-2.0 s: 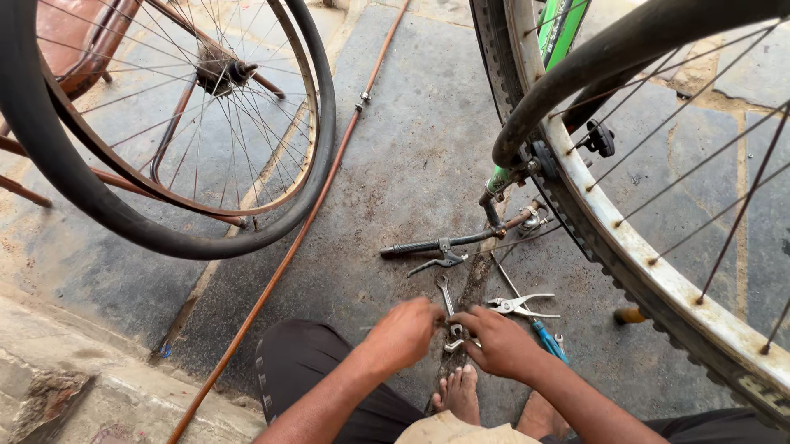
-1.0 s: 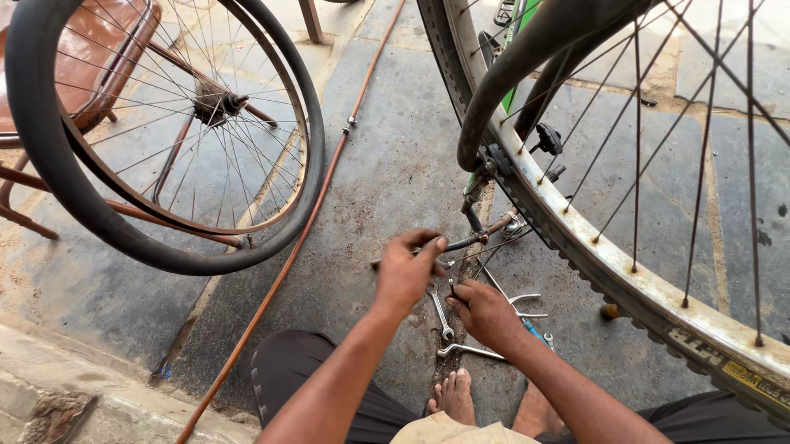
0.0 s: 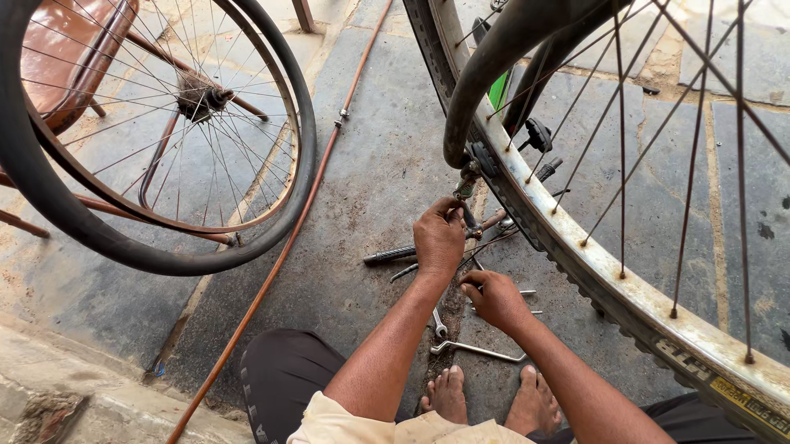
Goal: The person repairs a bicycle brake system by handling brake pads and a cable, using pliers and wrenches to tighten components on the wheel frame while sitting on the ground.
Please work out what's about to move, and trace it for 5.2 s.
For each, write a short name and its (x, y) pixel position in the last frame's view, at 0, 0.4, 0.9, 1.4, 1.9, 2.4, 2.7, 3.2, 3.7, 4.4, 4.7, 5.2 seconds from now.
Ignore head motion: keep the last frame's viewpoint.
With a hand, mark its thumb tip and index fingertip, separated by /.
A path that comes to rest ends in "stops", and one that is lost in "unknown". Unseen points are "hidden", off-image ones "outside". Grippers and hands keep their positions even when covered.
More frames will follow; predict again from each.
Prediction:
black brake cable: (462, 265) (461, 265) (461, 220) (441, 218) (451, 218) hidden hidden hidden hidden hidden hidden hidden
brake caliper with black pads: (481, 160) (481, 160) (481, 160) (479, 159) (483, 169) (505, 176) (488, 175) (480, 177) stops
left hand: (459, 209)/(461, 206) (460, 206)/(462, 204) (457, 192)/(459, 187) (438, 176)/(433, 172) (454, 179)/(458, 171) (461, 186)/(465, 179) (452, 189)/(456, 179) (454, 196)/(458, 189) (465, 197)/(464, 190) (460, 192)/(457, 190) stops
right hand: (463, 288)/(464, 283) (462, 287)/(463, 282) (469, 214)/(469, 206) (465, 198)/(477, 179) (472, 207)/(475, 198) (474, 221)/(477, 225) (468, 221)/(473, 214) (474, 197)/(481, 197) stops

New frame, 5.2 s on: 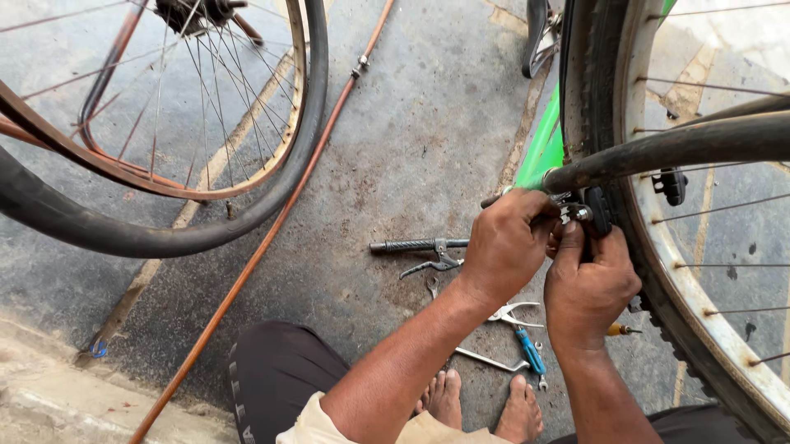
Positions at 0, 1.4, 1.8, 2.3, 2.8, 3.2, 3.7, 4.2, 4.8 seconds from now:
black brake cable: hidden hidden hidden (508, 255) (501, 244) (500, 246) (495, 245) (521, 209) hidden
brake caliper with black pads: (590, 212) (580, 205) (581, 198) (586, 200) (586, 198) (590, 200) (602, 188) stops
left hand: (552, 217)/(552, 212) (537, 204)/(535, 187) (585, 205)/(561, 184) (623, 178)/(574, 101) (606, 194)/(565, 157) (617, 190)/(560, 157) (517, 182)/(504, 174) (511, 224)/(517, 212) (549, 205)/(553, 184)
right hand: (573, 223)/(575, 228) (570, 212)/(568, 201) (572, 208)/(568, 197) (560, 220)/(562, 201) (557, 222)/(566, 197) (556, 219)/(563, 198) (567, 198)/(570, 200) (572, 206)/(572, 195) (583, 201)/(584, 201)

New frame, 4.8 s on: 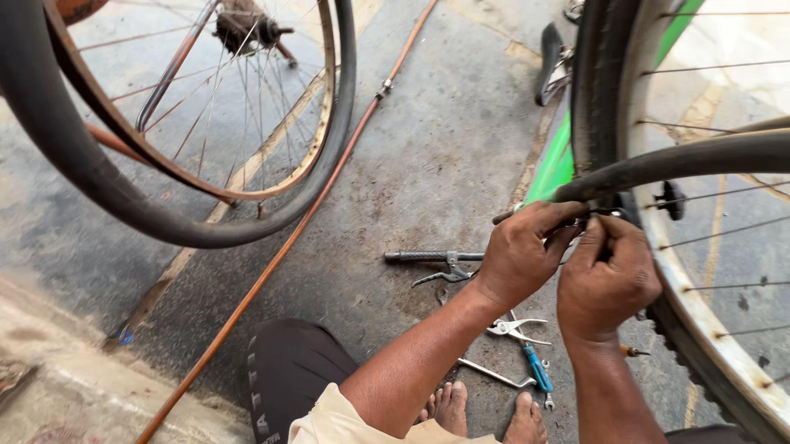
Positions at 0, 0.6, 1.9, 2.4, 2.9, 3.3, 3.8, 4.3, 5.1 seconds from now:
brake caliper with black pads: (617, 210) (611, 209) (623, 206) (632, 207) (635, 205) (637, 212) (631, 214) (626, 211) (637, 208)
left hand: (572, 225)/(575, 206) (592, 223)/(595, 217) (604, 225)/(606, 223) (599, 222)/(596, 224) (605, 222)/(609, 224) (625, 229)/(633, 210) (620, 226)/(622, 208) (619, 227)/(621, 207) (608, 221)/(612, 220)
right hand: (604, 223)/(604, 223) (569, 388)/(568, 361) (620, 229)/(667, 187) (627, 225)/(681, 211) (632, 222)/(678, 201) (628, 224)/(673, 204) (626, 239)/(668, 192) (616, 231)/(663, 193) (630, 228)/(671, 204)

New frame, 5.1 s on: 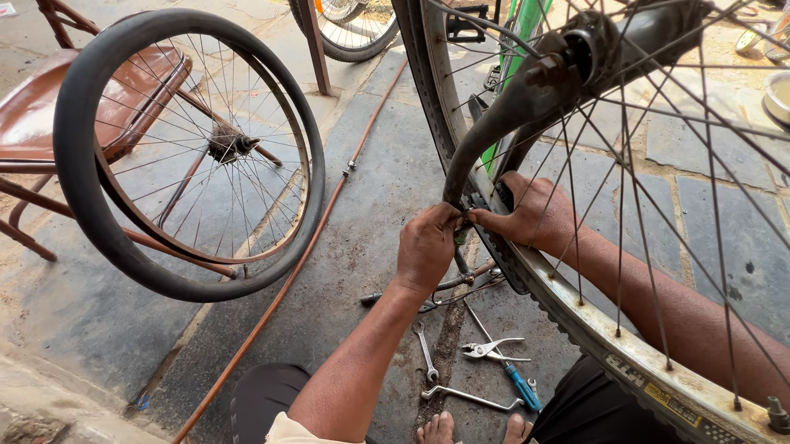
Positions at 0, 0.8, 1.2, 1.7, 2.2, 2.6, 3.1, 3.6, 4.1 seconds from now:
black brake cable: (447, 265) (445, 270) (452, 254) (452, 251) (452, 247) (446, 251) (439, 277) (440, 264) (427, 270)
brake caliper with black pads: (474, 205) (473, 205) (473, 207) (473, 205) (470, 203) (470, 202) (474, 201) (469, 202) (457, 203)
left hand: (454, 218)/(459, 217) (451, 215)/(449, 215) (456, 244)/(467, 247) (460, 233)/(459, 237) (452, 232)/(465, 234) (455, 234)/(459, 241) (456, 216)/(459, 216) (448, 218)/(450, 217) (501, 384)/(504, 378)
right hand: (473, 220)/(504, 198) (470, 222)/(505, 198) (471, 223)/(503, 195) (471, 221)/(503, 191) (468, 219)/(503, 194) (466, 218)/(503, 193) (470, 218)/(505, 192) (465, 221)/(504, 198) (454, 219)/(487, 187)

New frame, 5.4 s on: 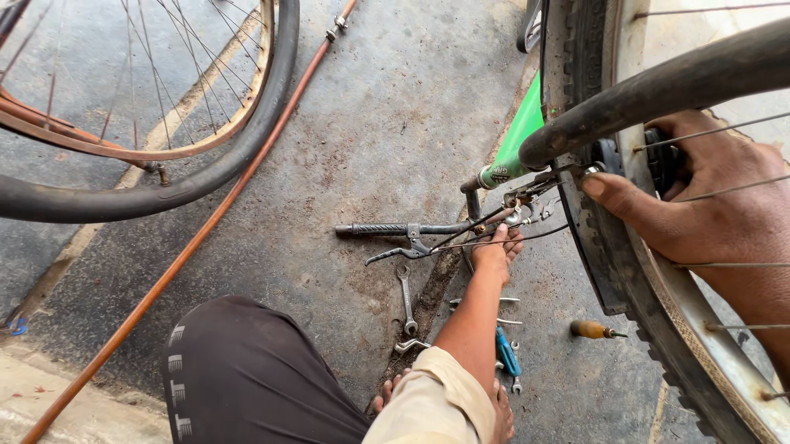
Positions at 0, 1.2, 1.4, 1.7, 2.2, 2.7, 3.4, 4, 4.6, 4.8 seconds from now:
small open-end wrench: (515, 368) (515, 368) (515, 368) (515, 368) (515, 368) (512, 343) (507, 291) (481, 207) (577, 233) (470, 219)
black brake cable: (469, 228) (508, 291) (499, 283) (508, 278) (522, 269) stops
brake caliper with black pads: (601, 160) (618, 170) (608, 159) (609, 168) (590, 161) (579, 159) (589, 162) (611, 158) (606, 159) (603, 153)
left hand: (506, 225)/(512, 229) (576, 182)/(577, 185) (567, 177)/(563, 189) (575, 186)/(574, 189) (526, 385)/(533, 383) (530, 368)/(526, 364) (505, 283)/(503, 290) (470, 198)/(486, 203) (545, 223)/(540, 217) (475, 213)/(474, 209)
right hand: (587, 188)/(637, 127) (606, 198)/(671, 168) (597, 197)/(664, 163) (598, 194)/(665, 152) (583, 188)/(649, 141) (571, 189)/(641, 138) (586, 189)/(650, 155) (603, 192)/(665, 159) (599, 193)/(665, 151) (599, 190)/(663, 152)

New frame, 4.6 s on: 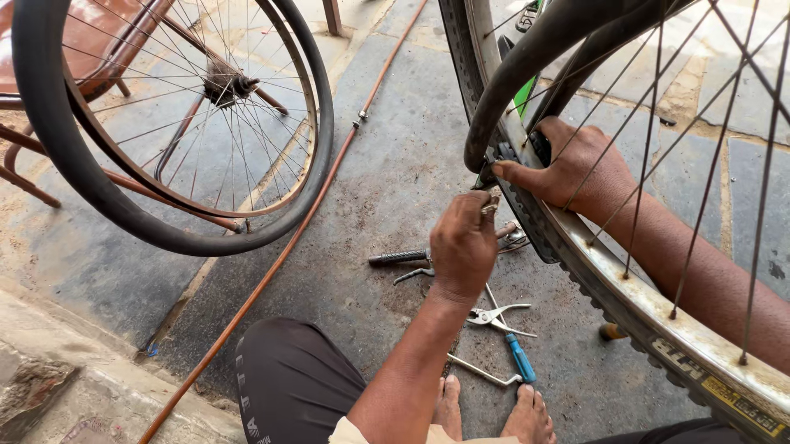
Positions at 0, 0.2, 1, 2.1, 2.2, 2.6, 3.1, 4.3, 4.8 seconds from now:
small open-end wrench: (490, 205) (429, 213) (453, 212) (469, 209) (470, 209) (469, 202) hidden (483, 204) (476, 216)
left hand: (471, 203)/(469, 201) (434, 209)/(435, 208) (450, 221)/(449, 214) (463, 217)/(460, 217) (465, 214)/(464, 218) (452, 206)/(442, 211) (490, 196)/(484, 199) (458, 207)/(457, 204) (452, 221)/(452, 223)

